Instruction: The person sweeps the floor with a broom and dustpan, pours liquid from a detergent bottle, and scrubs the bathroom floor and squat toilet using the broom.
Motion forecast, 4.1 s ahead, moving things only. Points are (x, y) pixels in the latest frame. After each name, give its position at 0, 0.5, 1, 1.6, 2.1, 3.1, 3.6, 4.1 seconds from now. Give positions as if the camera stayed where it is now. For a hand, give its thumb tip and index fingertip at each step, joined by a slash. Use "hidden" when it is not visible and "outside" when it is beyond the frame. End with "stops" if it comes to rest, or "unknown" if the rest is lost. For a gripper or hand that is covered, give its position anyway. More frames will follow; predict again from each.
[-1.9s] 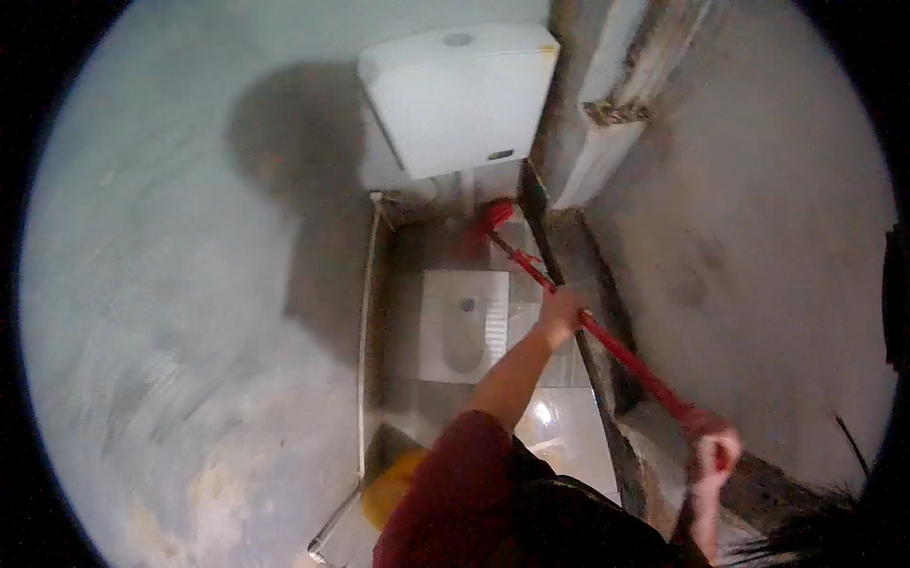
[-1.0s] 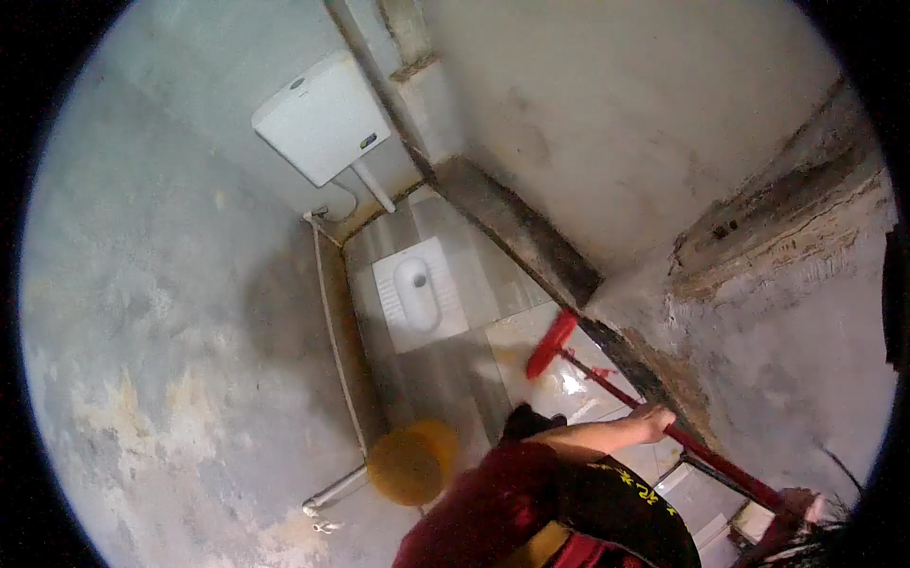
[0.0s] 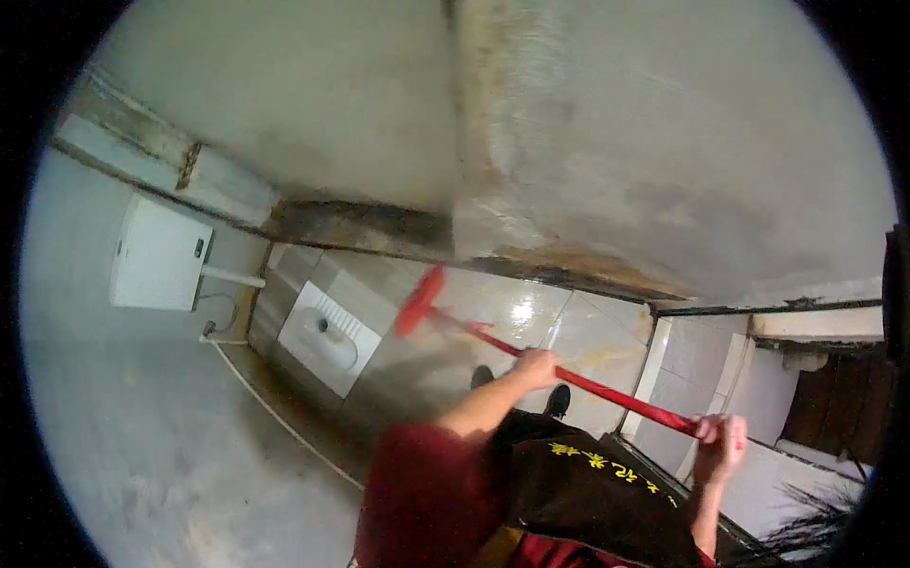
red long-handled broom: (560, 373) (729, 400) (687, 402) (625, 399) (578, 355) (294, 281) (211, 298) (211, 340)
left hand: (562, 377)/(559, 374) (723, 410)/(724, 410) (676, 403)/(670, 401) (603, 396)/(601, 391) (573, 352)/(573, 345) (334, 276)/(332, 286) (253, 288)/(255, 299) (256, 338)/(261, 347)
right hand: (749, 422)/(736, 431) (838, 475)/(830, 471) (804, 448)/(799, 454) (750, 420)/(745, 427) (756, 392)/(752, 395) (310, 151)/(326, 159) (151, 224)/(163, 222) (146, 274)/(150, 269)

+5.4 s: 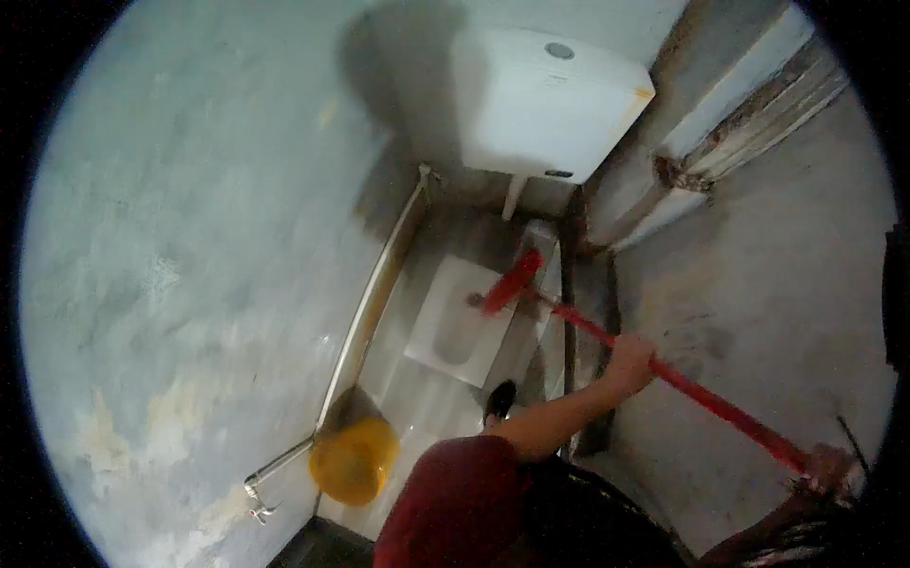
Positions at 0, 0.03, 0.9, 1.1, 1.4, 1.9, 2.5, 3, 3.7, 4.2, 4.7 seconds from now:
red long-handled broom: (640, 358) (654, 358) (527, 380) (527, 339) (537, 371) (556, 359) (490, 336) (587, 363) (601, 394) (591, 333) (556, 422)
left hand: (649, 366)/(640, 362) (658, 363)/(649, 359) (533, 357)/(527, 359) (552, 322)/(546, 320) (541, 372)/(538, 365) (566, 370)/(564, 364) (508, 323)/(500, 324) (596, 364)/(592, 359) (604, 395)/(601, 393) (585, 338)/(584, 327) (564, 425)/(554, 422)
right hand: (831, 467)/(822, 465) (835, 468)/(827, 466) (705, 431)/(706, 436) (697, 476)/(695, 472) (700, 424)/(698, 426) (766, 362)/(764, 372) (675, 351)/(683, 368) (778, 414)/(775, 419) (806, 451)/(795, 458) (747, 438)/(735, 450) (768, 436)/(760, 444)

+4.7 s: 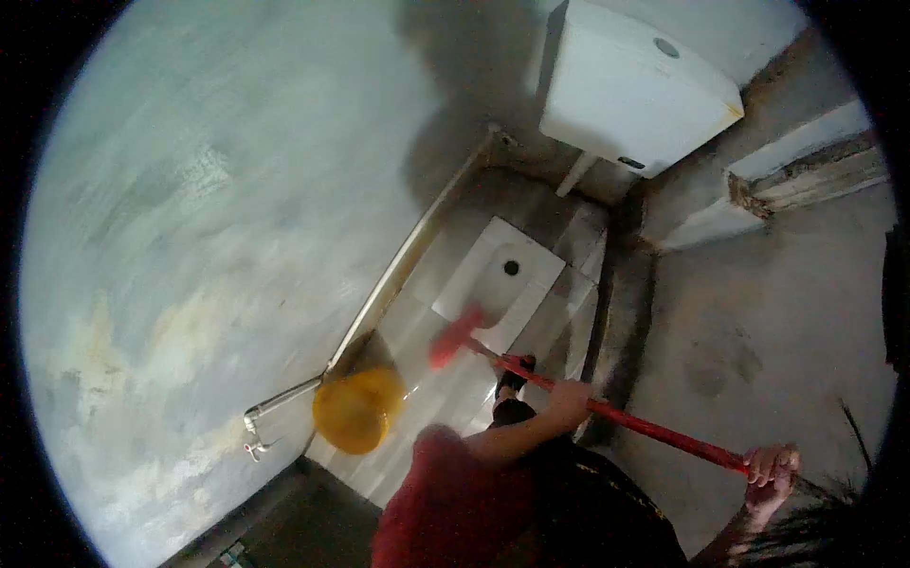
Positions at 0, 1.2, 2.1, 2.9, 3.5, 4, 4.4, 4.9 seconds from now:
red long-handled broom: (594, 406) (545, 321) (576, 353) (563, 384) (597, 363) (581, 315) (459, 295) (442, 321)
left hand: (592, 411)/(583, 406) (558, 315)/(546, 312) (601, 334)/(584, 339) (591, 357)/(575, 365) (612, 353)/(597, 350) (572, 316)/(567, 310) (493, 270)/(486, 284) (468, 272)/(472, 285)
right hand: (788, 462)/(779, 468) (722, 396)/(718, 407) (775, 439)/(762, 444) (738, 474)/(732, 477) (810, 427)/(801, 434) (731, 330)/(739, 321) (675, 131)/(691, 93) (658, 76)/(659, 45)

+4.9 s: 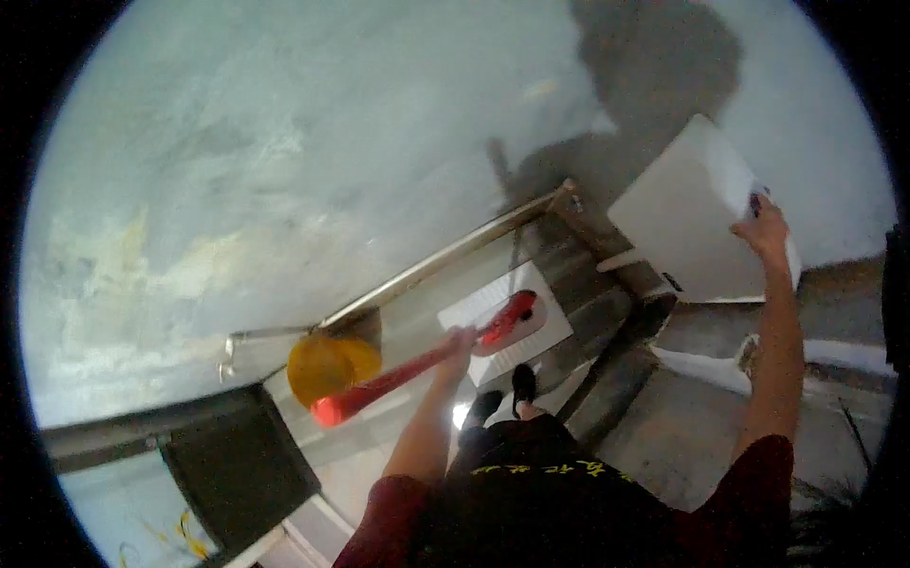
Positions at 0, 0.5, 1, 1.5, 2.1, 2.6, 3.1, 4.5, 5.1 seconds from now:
red long-handled broom: (429, 359) (300, 446) (283, 483) (281, 501) (245, 480) (287, 533) (271, 534) (408, 464) (578, 474)
left hand: (472, 329)/(471, 339) (305, 423)/(323, 430) (278, 466)/(286, 466) (274, 487)/(281, 486) (266, 456)/(267, 452) (318, 507)/(313, 504) (299, 504)/(303, 506) (454, 429)/(446, 428) (584, 450)/(579, 442)
right hand: (738, 229)/(756, 197) (729, 238)/(739, 214) (281, 386)/(285, 382) (243, 374)/(246, 363) (231, 512)/(215, 495) (195, 529)/(197, 522) (224, 566)/(230, 563) outside outside

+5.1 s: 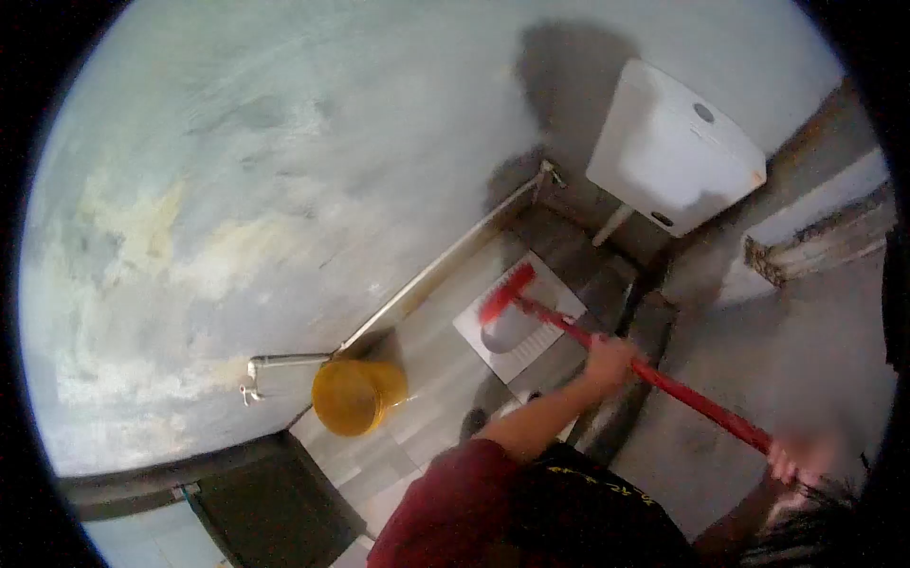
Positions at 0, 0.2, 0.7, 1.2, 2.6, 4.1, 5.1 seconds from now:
red long-handled broom: (636, 366) (599, 330) (635, 448) (571, 432) (513, 423) outside outside
left hand: (632, 363)/(624, 358) (603, 323)/(596, 323) (637, 457)/(639, 447) (583, 438)/(574, 428) (408, 363)/(401, 340) (251, 400)/(246, 385) outside
right hand: (784, 462)/(785, 461) (696, 437)/(700, 441) outside outside (597, 559)/(596, 557) outside unknown

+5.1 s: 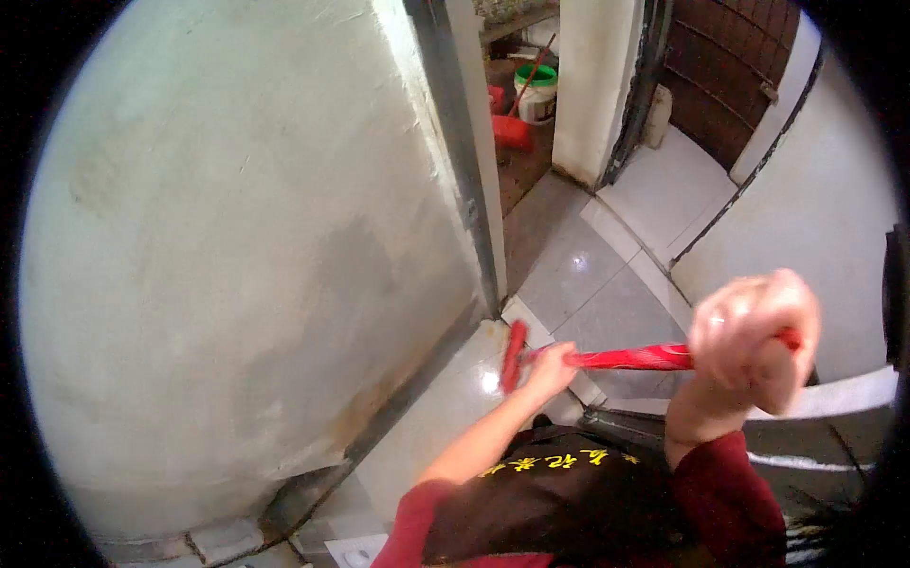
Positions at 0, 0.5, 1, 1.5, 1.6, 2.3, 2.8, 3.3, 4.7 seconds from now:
red long-handled broom: (590, 359) (689, 264) (693, 216) (608, 180) (631, 174) (620, 152) (757, 248) (779, 311) (717, 186)
left hand: (578, 362)/(573, 358) (685, 307)/(680, 299) (690, 258)/(684, 256) (600, 204)/(592, 204) (621, 206)/(617, 205) (612, 181)/(608, 178) (742, 282)/(741, 281) (762, 345)/(762, 343) (705, 220)/(706, 217)
right hand: (768, 338)/(762, 347) (738, 173)/(740, 194) (758, 164)/(758, 177) (673, 190)/(670, 195) (706, 180)/(702, 188) (681, 157)/(677, 160) (845, 248)/(835, 249) (827, 308)/(817, 309) (776, 168)/(768, 175)

